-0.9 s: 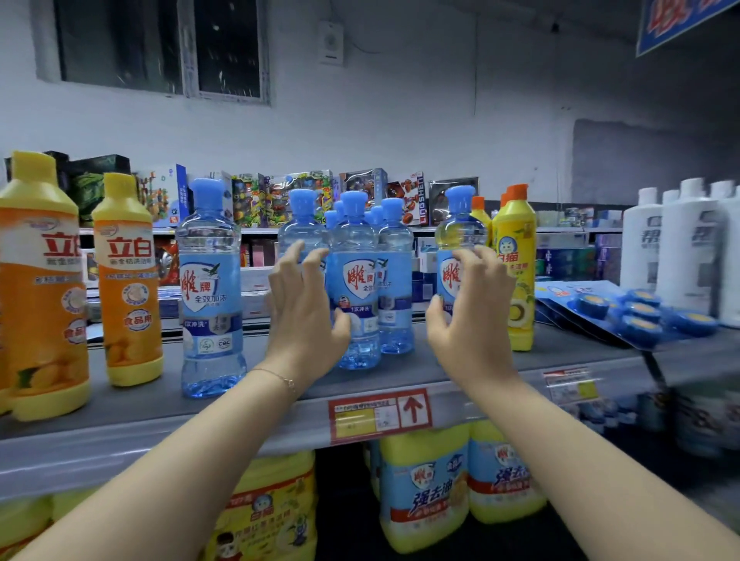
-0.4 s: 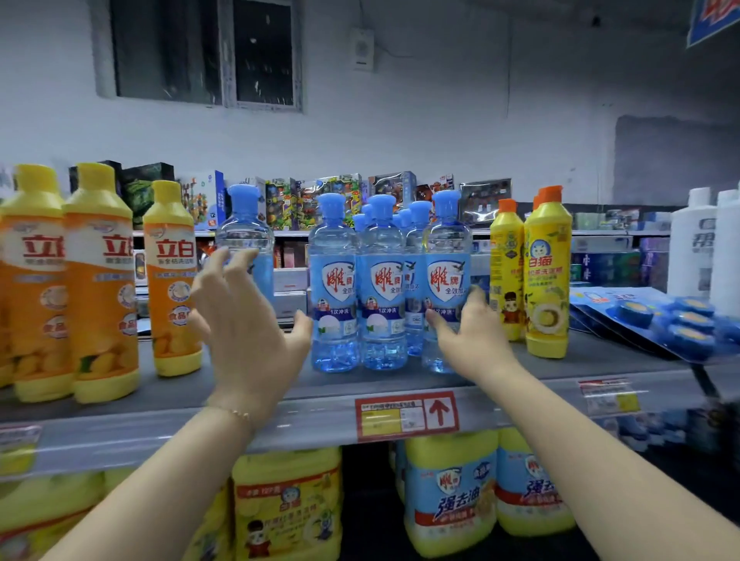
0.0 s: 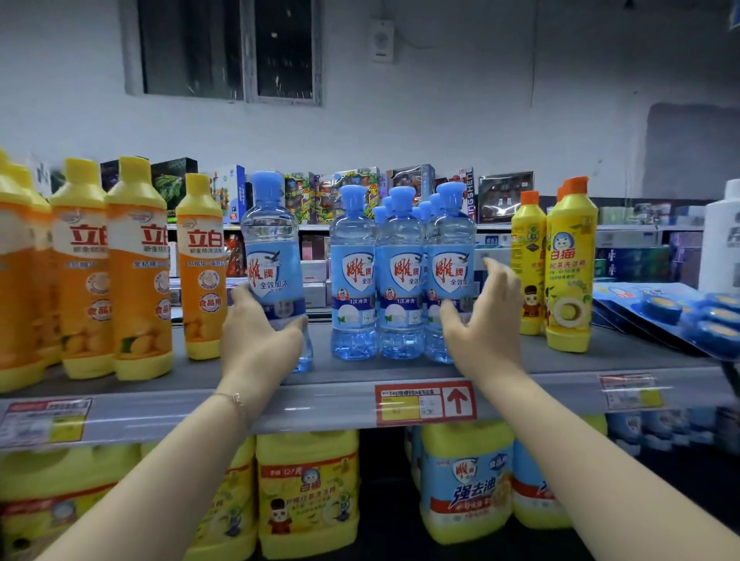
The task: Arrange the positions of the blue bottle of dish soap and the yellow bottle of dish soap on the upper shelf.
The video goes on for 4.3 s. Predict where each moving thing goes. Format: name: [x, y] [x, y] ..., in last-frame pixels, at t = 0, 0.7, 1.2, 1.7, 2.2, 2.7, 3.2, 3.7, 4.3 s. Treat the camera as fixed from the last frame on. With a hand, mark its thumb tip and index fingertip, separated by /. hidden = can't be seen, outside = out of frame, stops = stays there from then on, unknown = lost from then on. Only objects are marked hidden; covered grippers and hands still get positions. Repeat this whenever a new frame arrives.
blue dish soap bottle: [274, 275] [401, 274] stops
orange-labelled yellow dish soap bottle: [12, 274] [12, 274] [12, 274] [12, 274] [12, 274] [12, 274] [4, 263] [3, 267] [28, 269]
orange-labelled yellow dish soap bottle: [202, 268] [202, 268] [202, 268] [202, 268] [202, 268] [202, 268] [184, 266] [104, 268] [104, 268]
orange-labelled yellow dish soap bottle: [140, 271] [140, 271] [140, 271] [140, 271] [140, 271] [140, 271] [140, 271] [155, 267] [112, 271]
left hand: [307, 315]/[271, 289] [425, 319]/[392, 291] [431, 317]/[388, 283] [406, 324]/[364, 289] [266, 342]/[268, 301] [20, 326]/outside [17, 313]/outside [15, 317]/outside [48, 314]/[16, 300]
right hand: [442, 299]/[481, 261] [431, 299]/[469, 262] [434, 308]/[468, 268] [406, 309]/[410, 275] [271, 337]/[258, 315] [190, 301]/[226, 290] [187, 274]/[207, 287] [183, 249]/[181, 286] [90, 323]/[141, 277]

